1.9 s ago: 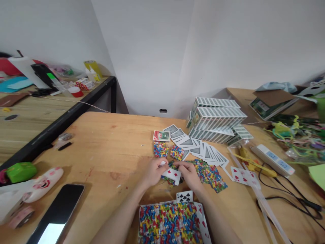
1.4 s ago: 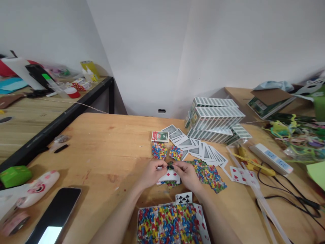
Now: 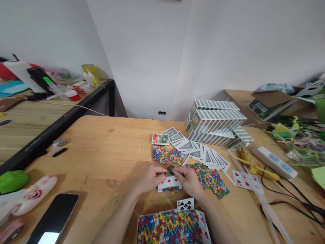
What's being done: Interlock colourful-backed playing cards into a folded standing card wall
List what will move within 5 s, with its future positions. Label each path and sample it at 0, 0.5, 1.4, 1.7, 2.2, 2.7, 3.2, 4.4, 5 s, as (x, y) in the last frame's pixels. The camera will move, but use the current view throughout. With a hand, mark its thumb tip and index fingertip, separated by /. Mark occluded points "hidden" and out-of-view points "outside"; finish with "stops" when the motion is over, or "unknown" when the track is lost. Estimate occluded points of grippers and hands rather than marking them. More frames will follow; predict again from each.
three of diamonds playing card with colourful back: (170, 182) (170, 180) (170, 177) (171, 179) (169, 177) (169, 165) (170, 165) (171, 167) (172, 165)
left hand: (165, 177)/(169, 182) (164, 177)/(170, 178) (165, 169)/(167, 172) (166, 169)/(165, 175) (165, 166)/(165, 172) (163, 163)/(162, 154) (166, 167)/(164, 152) (168, 174)/(165, 153) (169, 177)/(165, 153)
right hand: (173, 172)/(170, 176) (174, 171)/(171, 176) (174, 169)/(172, 173) (173, 172)/(170, 174) (175, 171)/(170, 172) (175, 166)/(176, 170) (176, 167)/(176, 154) (177, 167)/(176, 154) (178, 164)/(178, 152)

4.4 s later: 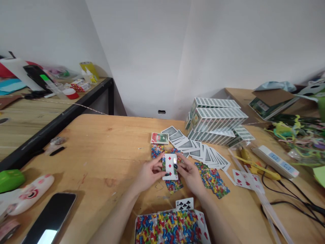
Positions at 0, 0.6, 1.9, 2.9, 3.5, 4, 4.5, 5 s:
three of diamonds playing card with colourful back: (170, 167) (171, 164) (170, 165) (168, 170) (168, 173) (172, 175) stops
left hand: (167, 173)/(164, 152) (168, 176)/(164, 152) (166, 168)/(163, 151) (164, 162)/(166, 161) (162, 165)/(165, 164) (165, 167)/(169, 165) (167, 166)/(170, 163) (164, 166)/(167, 167)
right hand: (177, 166)/(176, 153) (178, 163)/(177, 151) (176, 166)/(176, 152) (175, 164)/(175, 162) (175, 166)/(172, 166) stops

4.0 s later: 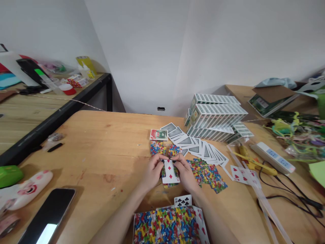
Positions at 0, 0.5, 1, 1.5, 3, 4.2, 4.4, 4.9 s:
three of diamonds playing card with colourful back: (170, 171) (171, 170) (170, 172) (166, 169) (171, 170) (174, 169) (175, 165) (176, 160)
left hand: (164, 163)/(168, 161) (165, 162)/(169, 159) (162, 162)/(165, 163) (159, 162)/(162, 160) (170, 163)/(169, 164) (172, 171)/(168, 178) (170, 166)/(168, 173) (169, 163)/(166, 170)
right hand: (174, 163)/(172, 161) (176, 162)/(173, 161) (175, 163)/(172, 163) (171, 161)/(168, 162) (174, 162)/(168, 164) (175, 162)/(172, 163) (178, 159)/(177, 155) (177, 160)/(175, 158)

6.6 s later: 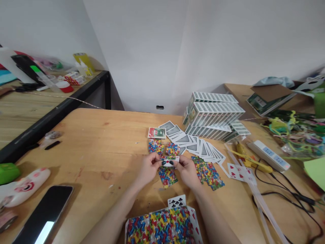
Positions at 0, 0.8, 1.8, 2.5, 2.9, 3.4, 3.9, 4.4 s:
three of diamonds playing card with colourful back: (170, 161) (169, 165) (168, 163) (168, 162) (168, 161) (168, 161) (168, 161) (168, 155)

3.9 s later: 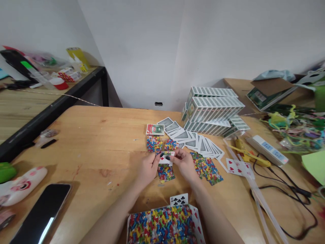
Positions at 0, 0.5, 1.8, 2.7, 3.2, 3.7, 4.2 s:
three of diamonds playing card with colourful back: (166, 158) (166, 152) (162, 157) (163, 157) (163, 160) (164, 166) (161, 169)
left hand: (159, 156)/(159, 163) (157, 156)/(157, 164) (158, 152)/(160, 151) (158, 153)/(160, 152) (157, 154)/(161, 154) (159, 158)/(163, 159) (160, 156)/(164, 159)
right hand: (167, 158)/(173, 158) (172, 156)/(173, 156) (168, 155)/(166, 152) (170, 155)/(169, 153) (169, 157)/(169, 155) (168, 154)/(164, 162) (164, 160)/(160, 168)

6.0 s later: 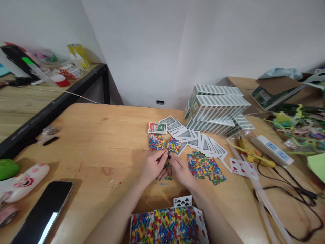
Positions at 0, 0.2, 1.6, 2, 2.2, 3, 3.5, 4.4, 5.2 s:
left hand: (167, 154)/(168, 159) (167, 154)/(168, 159) (163, 151)/(167, 151) (167, 157)/(170, 154) (167, 159)/(171, 155) (165, 163)/(173, 155) (165, 161)/(169, 155) (167, 156)/(166, 157) (163, 157)/(168, 154)
right hand: (167, 158)/(161, 159) (165, 159)/(160, 159) (167, 160)/(162, 160) (176, 157)/(170, 154) (176, 156)/(170, 154) (178, 157)/(173, 154) (174, 156)/(170, 154) (173, 159)/(167, 154) (173, 157)/(168, 151)

